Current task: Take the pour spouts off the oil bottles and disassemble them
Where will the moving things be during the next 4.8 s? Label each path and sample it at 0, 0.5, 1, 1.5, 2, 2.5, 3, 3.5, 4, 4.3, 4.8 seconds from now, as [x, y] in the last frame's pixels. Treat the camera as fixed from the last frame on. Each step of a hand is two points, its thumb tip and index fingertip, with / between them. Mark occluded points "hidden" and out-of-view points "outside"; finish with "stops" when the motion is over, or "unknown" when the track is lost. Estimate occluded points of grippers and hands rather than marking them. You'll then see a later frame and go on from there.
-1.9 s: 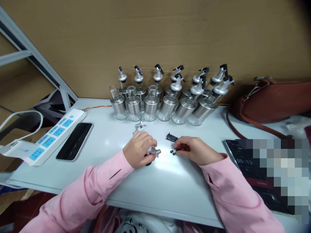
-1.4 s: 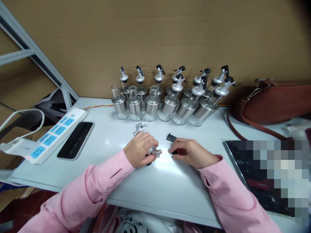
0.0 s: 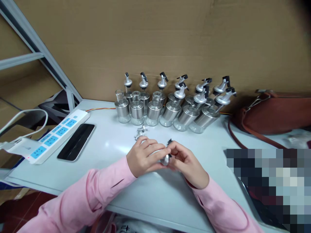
silver pour spout body: [165, 159] [162, 157] [160, 155] [158, 154] [162, 157] [158, 154] [156, 151] [135, 123] [138, 129] hidden hidden
black round rubber stopper: [170, 157] [168, 156] [166, 155] [164, 155] [168, 154] [166, 154] [163, 153] [179, 142] [173, 150] [157, 159] [151, 157]
left hand: [169, 167]/[169, 150] [169, 167]/[163, 149] [169, 166]/[164, 151] [167, 166]/[162, 149] [167, 166]/[164, 147] [164, 164]/[162, 148] [164, 161]/[160, 148] [137, 126]/[137, 121] [144, 139]/[140, 124] [146, 142]/[147, 128] [145, 140]/[147, 128]
right hand: [166, 161]/[168, 156] [165, 160]/[171, 160] [166, 161]/[163, 162] [167, 161]/[163, 160] [164, 156]/[165, 160] [164, 158]/[166, 161] [167, 158]/[161, 158] [181, 151]/[178, 146] [175, 153]/[171, 145] [161, 159]/[154, 157] [153, 160]/[147, 157]

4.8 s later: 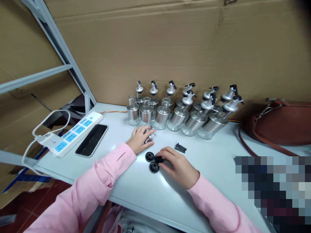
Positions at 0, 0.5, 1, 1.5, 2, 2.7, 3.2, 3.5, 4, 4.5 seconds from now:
glass oil bottle with steel sleeve: [178, 117] [178, 117] [178, 117] [186, 113] [191, 143] [188, 171] [182, 162] [190, 148] [179, 125] [178, 122]
silver pour spout body: [188, 99] [188, 99] [188, 99] [181, 100] [174, 129] [172, 122] [169, 121] [184, 106] [186, 109] [188, 106]
black spout lever: [191, 93] [191, 93] [191, 93] [174, 92] [167, 124] [169, 113] [164, 120] [174, 104] [184, 111] [187, 108]
left hand: [153, 142]/[155, 131] [156, 136]/[157, 125] [188, 106]/[188, 85] [190, 109]/[181, 93] [201, 132]/[184, 121] [201, 132]/[185, 133] [189, 122]/[179, 121] [206, 115]/[194, 103] [192, 111]/[193, 107] [196, 107]/[195, 103]
right hand: [161, 161]/[155, 157] [167, 159]/[160, 159] [182, 155]/[174, 157] [193, 145]/[208, 134] [186, 144]/[197, 130] [196, 188]/[173, 171] [190, 166]/[173, 154] [208, 145]/[194, 132] [223, 140]/[213, 127] [222, 140]/[212, 128]

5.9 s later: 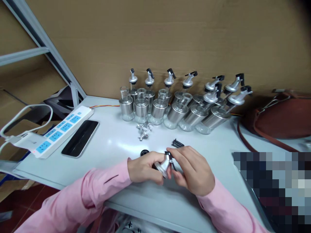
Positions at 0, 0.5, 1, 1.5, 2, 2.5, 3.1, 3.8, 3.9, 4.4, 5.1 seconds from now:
silver pour spout body: [163, 166] [150, 143] [153, 146] [156, 142] [157, 140] [156, 139] [157, 140] [158, 141] [159, 141] [162, 142] [163, 141]
black spout lever: [171, 160] [183, 140] [176, 150] [175, 150] [174, 151] [174, 149] [174, 150] [174, 149] stops
black round rubber stopper: [155, 166] hidden hidden hidden hidden hidden hidden hidden hidden [158, 146] [158, 146]
tiny black spout cap: hidden [149, 132] [151, 135] [154, 131] [155, 128] [155, 129] [156, 129] [158, 131] [159, 130] [165, 131] [165, 132]
left hand: [163, 183]/[167, 177] [155, 156]/[157, 149] [159, 155]/[159, 149] [161, 149]/[154, 141] [162, 147]/[155, 140] [162, 146]/[154, 140] [162, 147]/[155, 141] [162, 150]/[157, 139] [161, 150]/[157, 137] [163, 149]/[160, 142] [164, 150]/[161, 141]
right hand: [173, 172]/[164, 153] [189, 141]/[187, 144] [183, 148]/[181, 151] [181, 148]/[180, 151] [180, 150]/[179, 153] [181, 150]/[177, 152] [181, 150]/[178, 149] [177, 151]/[176, 148] [178, 150]/[177, 147] [177, 151]/[173, 145] [180, 151]/[174, 148]

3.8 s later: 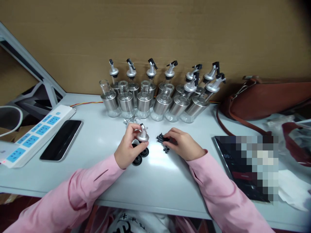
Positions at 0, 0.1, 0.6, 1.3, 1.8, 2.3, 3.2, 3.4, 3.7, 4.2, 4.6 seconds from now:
silver pour spout body: [143, 135] [144, 135] [147, 134] [147, 134] [148, 135] [148, 135] [149, 136] [150, 137] [151, 138] [152, 142] [153, 143]
tiny black spout cap: [142, 124] [143, 124] [149, 124] [150, 125] [150, 125] [150, 125] [152, 127] [152, 128] [153, 129] [160, 138] [162, 137]
left hand: [147, 142]/[142, 132] [147, 142]/[141, 130] [149, 142]/[145, 135] [149, 142]/[145, 134] [149, 142]/[146, 135] [150, 142]/[146, 136] [150, 144]/[147, 136] [151, 144]/[148, 137] [152, 145]/[149, 138] [149, 141]/[151, 138] [151, 145]/[154, 140]

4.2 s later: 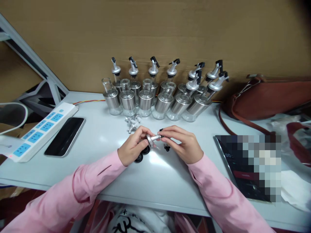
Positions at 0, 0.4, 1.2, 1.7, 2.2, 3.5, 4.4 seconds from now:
black round rubber stopper: [146, 139] [147, 140] [145, 138] [145, 144] stops
tiny black spout cap: [160, 136] [162, 135] [169, 136] [170, 143] [169, 146] stops
left hand: [150, 139]/[151, 136] [152, 143]/[154, 138] [147, 140]/[150, 133] [148, 144]/[155, 140] stops
right hand: [163, 137]/[158, 135] [163, 136]/[161, 139] [169, 138]/[170, 136] [170, 144]/[170, 144] [172, 149]/[166, 145] [168, 153]/[163, 147] [170, 151]/[164, 149]

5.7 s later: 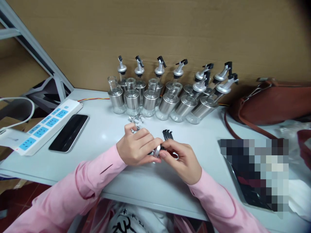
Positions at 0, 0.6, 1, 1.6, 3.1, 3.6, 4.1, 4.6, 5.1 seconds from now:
silver pour spout body: [156, 150] [155, 148] [155, 146] [151, 148] [141, 126] hidden hidden hidden hidden
black round rubber stopper: [162, 150] [163, 152] [161, 150] [157, 151] [165, 147] [151, 158] [147, 157] stops
glass oil bottle with steel sleeve and spout: [185, 106] [185, 106] [185, 106] [185, 106] [185, 106] [185, 106] [185, 106] [185, 106] [191, 113]
left hand: [164, 159]/[160, 140] [162, 159]/[161, 143] [161, 154]/[159, 147] [157, 146]/[153, 149] [144, 130]/[150, 121] [148, 131]/[149, 124] [146, 131]/[149, 126] [144, 126]/[148, 124] [143, 124]/[147, 123]
right hand: [159, 150]/[163, 156] [160, 154]/[159, 154] [160, 155]/[158, 151] [158, 155]/[156, 152] [172, 150]/[163, 143] [157, 162]/[148, 155] [152, 159]/[144, 150] [184, 115]/[186, 104] [185, 116]/[198, 110]

